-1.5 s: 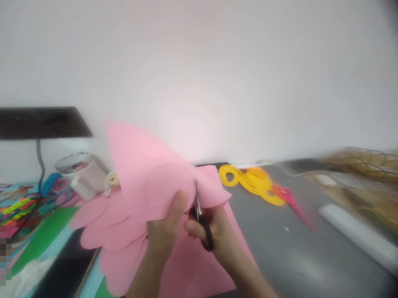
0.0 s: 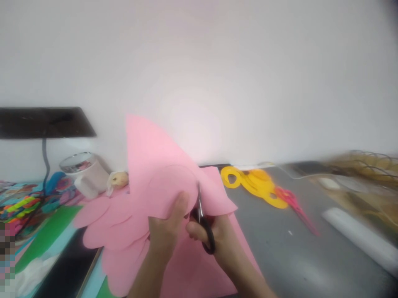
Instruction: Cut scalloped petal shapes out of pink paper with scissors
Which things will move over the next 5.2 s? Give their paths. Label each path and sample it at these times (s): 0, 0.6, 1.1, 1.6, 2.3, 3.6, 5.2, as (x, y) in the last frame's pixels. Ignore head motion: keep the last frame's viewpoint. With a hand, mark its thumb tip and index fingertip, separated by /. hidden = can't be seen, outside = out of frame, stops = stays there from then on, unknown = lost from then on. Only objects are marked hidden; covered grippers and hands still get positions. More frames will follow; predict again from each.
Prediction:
left hand: (186, 191)/(180, 198) (189, 192)/(183, 200) (189, 192)/(182, 197) (188, 193)/(184, 211) (188, 190)/(181, 192) (166, 179)/(163, 179) unknown
right hand: (181, 227)/(192, 212) (182, 225)/(195, 220) (183, 225)/(195, 216) (189, 225)/(195, 215) (190, 225)/(195, 212) (180, 234)/(180, 207) (187, 224)/(196, 220)

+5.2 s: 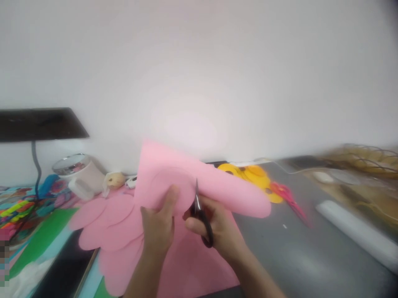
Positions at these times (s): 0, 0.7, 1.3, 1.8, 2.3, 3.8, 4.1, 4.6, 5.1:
pink paper sheet with traced circles: hidden (190, 181) (190, 182) (188, 184) (188, 179) (192, 182) (198, 179) stops

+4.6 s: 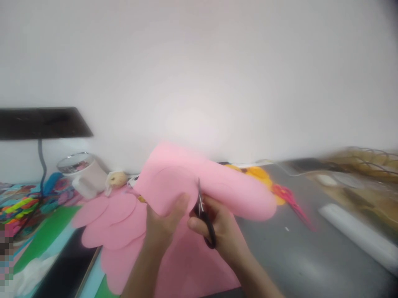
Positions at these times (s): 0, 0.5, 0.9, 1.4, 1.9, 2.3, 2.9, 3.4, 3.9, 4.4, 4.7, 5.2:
pink paper sheet with traced circles: (198, 179) (199, 178) (200, 182) (206, 178) (206, 174) (205, 173) (206, 173) (207, 175) stops
left hand: (186, 193)/(174, 180) (184, 192)/(175, 182) (188, 191)/(184, 205) (188, 191)/(186, 195) (189, 193)/(179, 184) (185, 192)/(179, 185) (184, 192)/(178, 193) (189, 193)/(181, 194) (189, 193)/(181, 195) (187, 192)/(184, 198) (188, 195)/(183, 198) (186, 195)/(180, 201)
right hand: (181, 224)/(196, 216) (181, 221)/(195, 218) (177, 221)/(191, 216) (178, 224)/(195, 215) (180, 223)/(195, 218) (180, 223)/(194, 217) (179, 225)/(189, 216) (179, 229)/(194, 218) (178, 227)/(193, 218) (178, 227)/(192, 219) (179, 225)/(190, 218) (177, 227)/(187, 218)

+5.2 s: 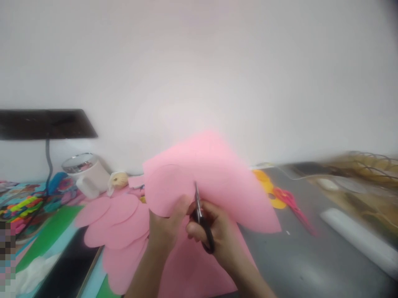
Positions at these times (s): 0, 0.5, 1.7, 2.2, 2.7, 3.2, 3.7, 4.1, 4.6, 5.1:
pink paper sheet with traced circles: (208, 178) (212, 178) (215, 175) (215, 176) (216, 176) (215, 178) (214, 180) (219, 182) stops
left hand: (188, 196)/(182, 202) (191, 196)/(186, 199) (190, 196)/(186, 198) (190, 196)/(185, 197) (188, 196)/(185, 198) (187, 197)/(185, 195) (189, 193)/(187, 198) (189, 196)/(186, 194) (189, 195)/(185, 192) (188, 198)/(183, 196)
right hand: (179, 227)/(189, 219) (178, 230)/(196, 217) (180, 229)/(195, 220) (181, 227)/(196, 220) (181, 230)/(196, 221) (180, 227)/(192, 218) (179, 228)/(192, 220) (182, 225)/(195, 217) (182, 226)/(196, 219) (184, 226)/(192, 216)

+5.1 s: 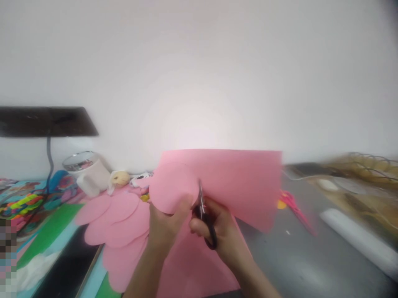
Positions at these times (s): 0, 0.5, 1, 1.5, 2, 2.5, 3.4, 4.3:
pink paper sheet with traced circles: (220, 182) (223, 187) (223, 187) (221, 187) (220, 187) (218, 188) (218, 189) (212, 187)
left hand: (189, 196)/(184, 194) (192, 194)/(186, 194) (192, 194)/(187, 193) (190, 194)/(186, 191) (188, 194)/(186, 196) (188, 193)/(184, 195) (190, 194)/(183, 188) (189, 192)/(185, 203)

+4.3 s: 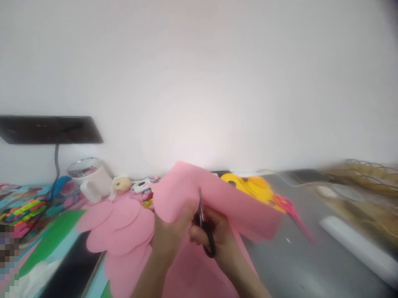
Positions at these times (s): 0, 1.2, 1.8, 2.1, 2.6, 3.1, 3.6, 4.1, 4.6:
pink paper sheet with traced circles: (213, 195) (209, 197) (208, 197) (208, 197) (209, 198) (209, 198) (208, 198) (209, 198) (214, 207)
left hand: (192, 199)/(187, 210) (193, 202)/(194, 208) (192, 202)/(190, 203) (191, 202)/(189, 207) (194, 204)/(192, 201) (194, 203)/(191, 201) (193, 204)/(187, 199) (190, 204)/(185, 198) (197, 203)/(191, 196)
right hand: (190, 232)/(194, 224) (193, 233)/(196, 217) (193, 233)/(195, 220) (195, 233)/(194, 219) (189, 233)/(195, 215) (188, 232)/(194, 219) (189, 232)/(193, 218) (191, 230)/(192, 219) (191, 236)/(202, 228)

